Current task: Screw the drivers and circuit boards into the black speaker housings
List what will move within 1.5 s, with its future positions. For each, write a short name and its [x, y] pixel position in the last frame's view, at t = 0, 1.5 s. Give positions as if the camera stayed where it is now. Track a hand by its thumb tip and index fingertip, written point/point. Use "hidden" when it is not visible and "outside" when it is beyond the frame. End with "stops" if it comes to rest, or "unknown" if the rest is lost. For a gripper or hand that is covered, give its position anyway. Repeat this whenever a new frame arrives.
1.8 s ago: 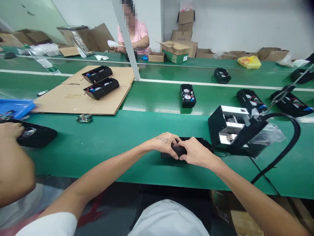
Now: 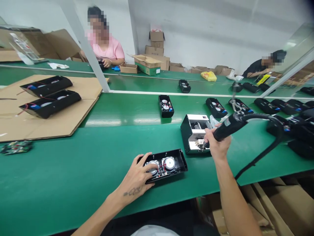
right hand: [203, 130]/[210, 129] [210, 125]/[216, 126]

